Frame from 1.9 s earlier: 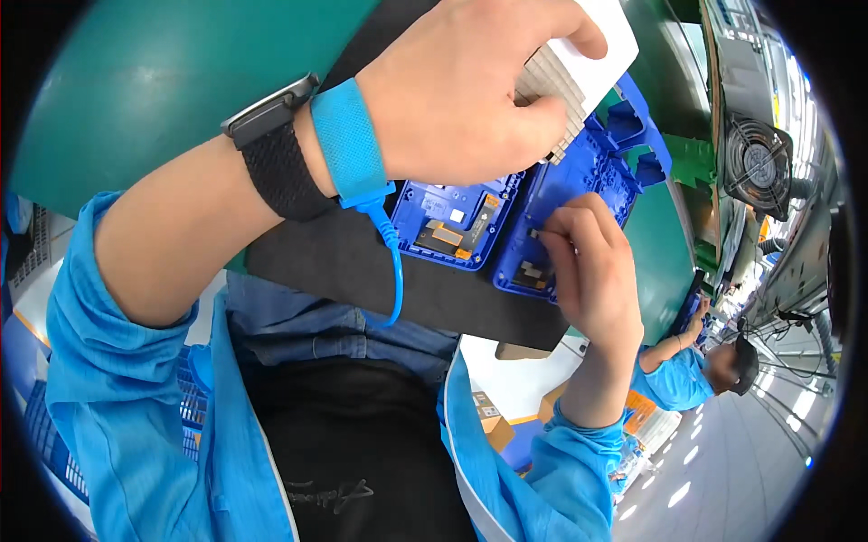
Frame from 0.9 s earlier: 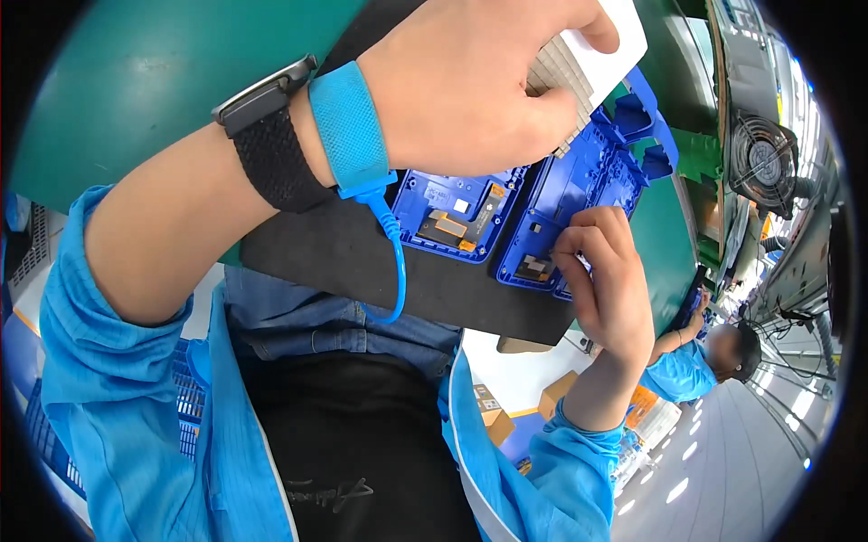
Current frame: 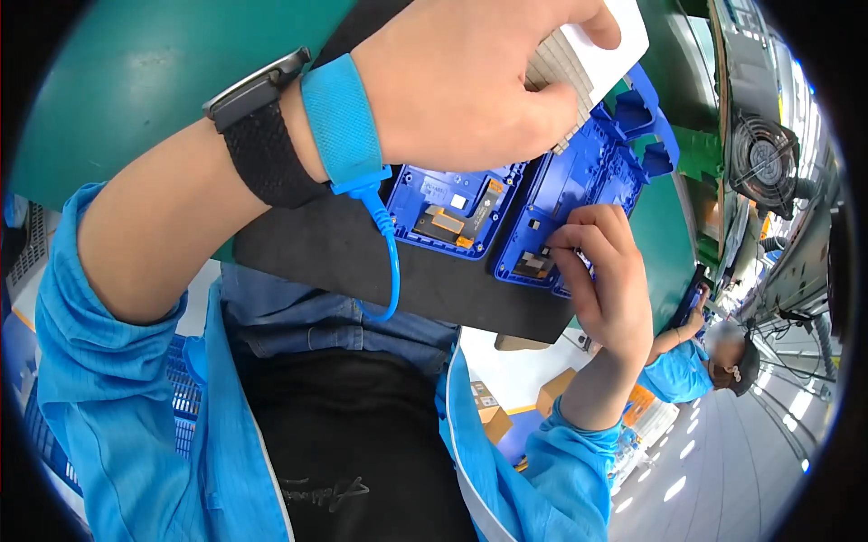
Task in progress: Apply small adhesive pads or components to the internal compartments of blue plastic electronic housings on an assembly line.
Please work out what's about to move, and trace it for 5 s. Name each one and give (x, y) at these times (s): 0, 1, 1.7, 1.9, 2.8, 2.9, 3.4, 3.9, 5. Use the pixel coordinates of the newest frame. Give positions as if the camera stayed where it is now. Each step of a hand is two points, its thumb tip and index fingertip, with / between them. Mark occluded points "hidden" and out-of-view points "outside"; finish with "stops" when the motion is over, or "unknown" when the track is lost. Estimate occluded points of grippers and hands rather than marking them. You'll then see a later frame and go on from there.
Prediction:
white sheet of grey adhesive pads: (589, 60) (606, 98) outside outside outside outside outside outside (472, 5)
left hand: (572, 78)/(595, 39) (542, 129)/(625, 98) (555, 19)/outside unknown
right hand: (559, 252)/(562, 246) (593, 144)/(605, 140) (603, 166)/(608, 168) (500, 172)/(497, 167) (475, 172)/(471, 160) (475, 174)/(470, 159) (480, 183)/(485, 173) (489, 203)/(490, 199) (384, 393)/(398, 379)

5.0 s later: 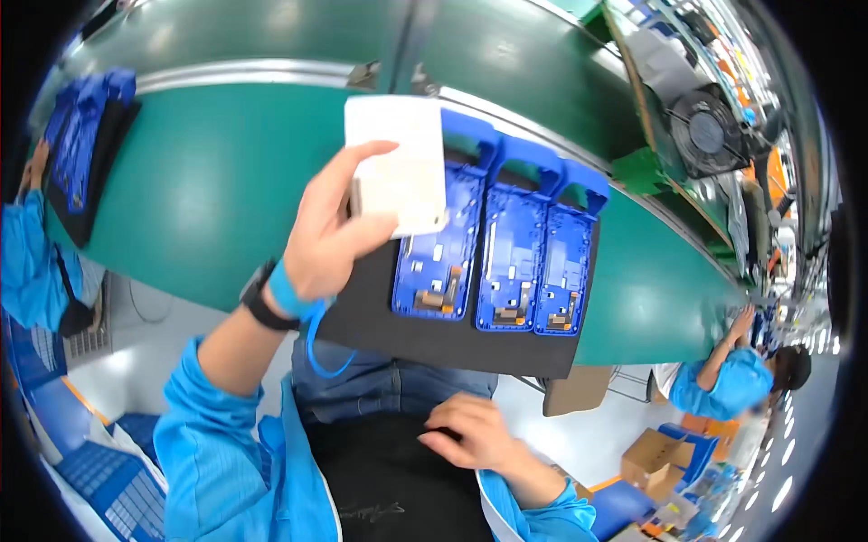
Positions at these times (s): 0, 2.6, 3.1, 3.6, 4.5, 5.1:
white sheet of grey adhesive pads: (399, 168) (118, 180) (281, 366) (288, 369) (508, 219) (527, 245)
black foam tray with blue housings: hidden (109, 148) (250, 256) (450, 294) (462, 299) (462, 299)
blue plastic housing: hidden (128, 107) (308, 229) (529, 301) (579, 291) (559, 279)
left hand: (391, 220)/(396, 147) (105, 191)/(112, 183) (276, 380)/(273, 340) (282, 392)/(300, 346) (486, 263)/(493, 149) (493, 288)/(539, 235)
right hand: (423, 435)/(433, 423) (574, 305)/(578, 289) (356, 236)/(346, 219) (568, 304)/(567, 282) (535, 346)/(585, 324) (547, 296)/(560, 282)

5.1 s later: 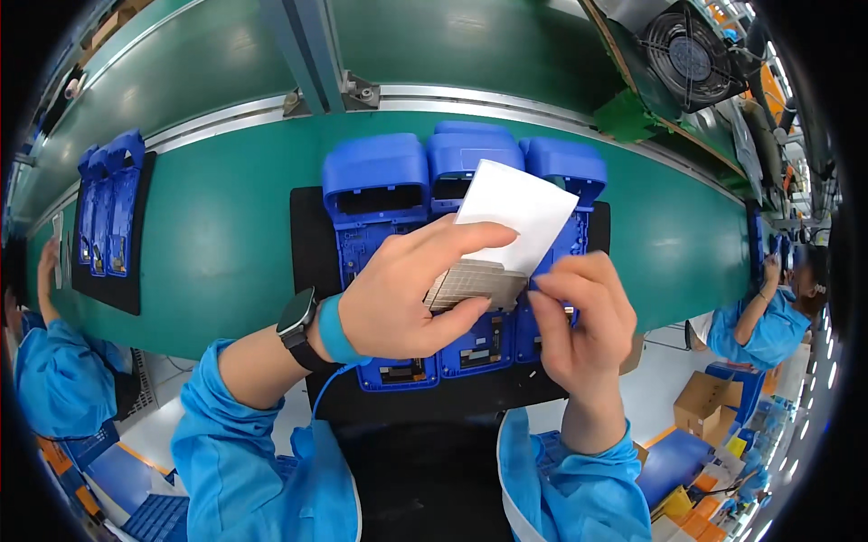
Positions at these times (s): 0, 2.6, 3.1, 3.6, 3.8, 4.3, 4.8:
white sheet of grey adhesive pads: (502, 244) hidden hidden hidden (504, 237) (503, 194) (428, 192)
right hand: (541, 292)/(548, 278) (571, 333)/(570, 327) (573, 333)/(572, 331) (584, 321)/(585, 314) (552, 289)/(558, 278) (492, 263)/(494, 252) (511, 316)/(516, 306)

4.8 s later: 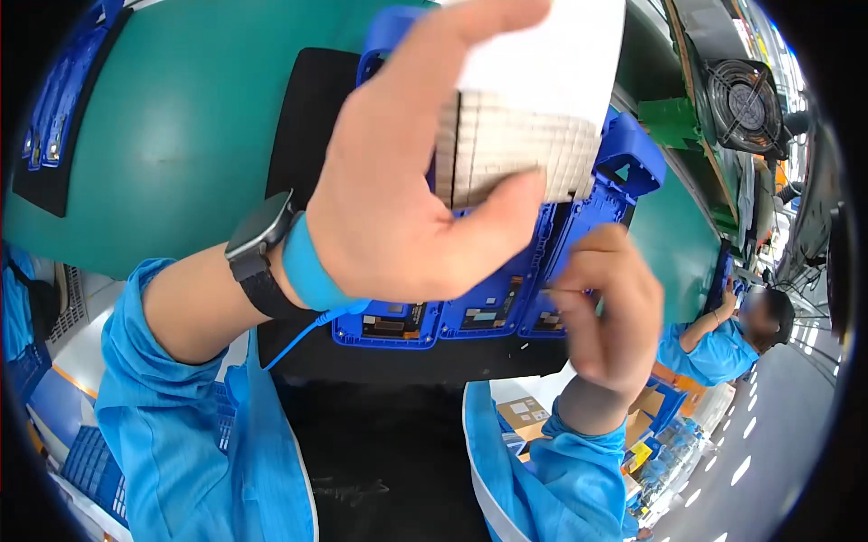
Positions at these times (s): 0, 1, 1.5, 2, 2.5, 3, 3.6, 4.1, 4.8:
white sheet of grey adhesive pads: (529, 102) (388, 74) (394, 82) (407, 82) (428, 78) (412, 83) (425, 82) (470, 58) (514, 42)
left hand: (511, 190)/(557, 41) (396, 126)/(420, 24) (395, 134)/(422, 30) (387, 136)/(413, 34) (373, 129)/(391, 33) (349, 140)/(363, 45) (369, 148)/(395, 44) (416, 123)/outside (426, 178)/(510, 72)
right hand: (542, 281)/(561, 272) (499, 286)/(497, 278) (494, 289)/(493, 282) (505, 288)/(504, 280) (522, 304)/(518, 295) (509, 313)/(506, 299) (514, 305)/(522, 298) (494, 318)/(492, 291) (450, 147)/(445, 122)

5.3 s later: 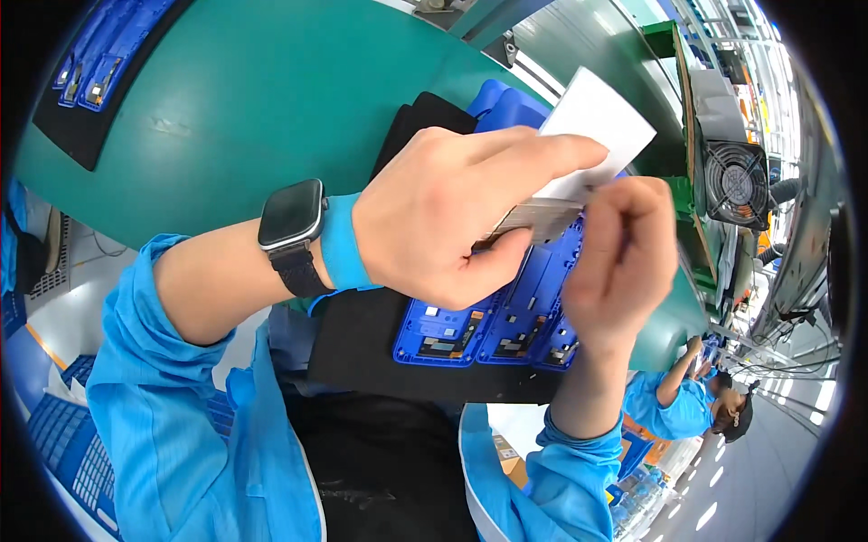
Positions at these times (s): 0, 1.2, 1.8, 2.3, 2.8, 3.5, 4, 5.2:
white sheet of grey adhesive pads: (576, 160) (577, 136) (568, 144) (549, 149) (547, 150) (543, 143) (386, 266) (586, 386)
black foam tray with blue housings: (481, 291) (481, 291) (481, 291) (481, 291) (481, 291) (481, 291) (510, 285) (629, 322)
blue plastic housing: (595, 271) (595, 271) (595, 271) (595, 271) (595, 271) (595, 271) (605, 301) (663, 296)
left hand: (507, 217)/(589, 141) (536, 177)/(573, 113) (533, 179)/(570, 89) (531, 182)/(558, 83) (530, 187)/(556, 83) (517, 180)/(571, 92) (349, 349)/(314, 185) (561, 408)/(588, 349)
right hand: (587, 208)/(593, 209) (468, 311)/(464, 303) (490, 326)/(489, 319) (480, 330)/(478, 324) (478, 331)/(475, 320) (570, 331)/(601, 316) (572, 355)/(587, 333) (571, 384)/(587, 371)

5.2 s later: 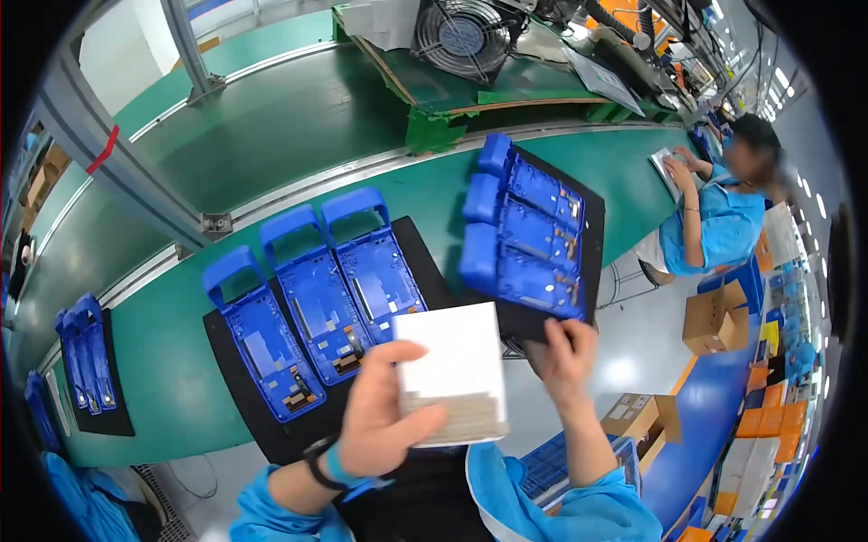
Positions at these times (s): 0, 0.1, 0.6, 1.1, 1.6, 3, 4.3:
white sheet of grey adhesive pads: (452, 374) (377, 381) (285, 280) (290, 281) (289, 268) (281, 287) (278, 289)
black foam tray with blue housings: (536, 247) (555, 230) (570, 203) stops
blue plastic housing: (540, 190) (540, 173) (545, 158) stops
left hand: (437, 411)/(414, 347) (366, 422)/(336, 354) (288, 313)/(265, 267) (300, 329)/(282, 271) (304, 327)/(285, 268) (289, 318)/(268, 258) (289, 318)/(265, 258)
right hand: (556, 341)/(552, 319) (589, 318)/(585, 295) (649, 250)/(648, 237) (306, 319)/(295, 313) (292, 315)/(283, 312) (425, 315)/(417, 313) (443, 315)/(433, 314)

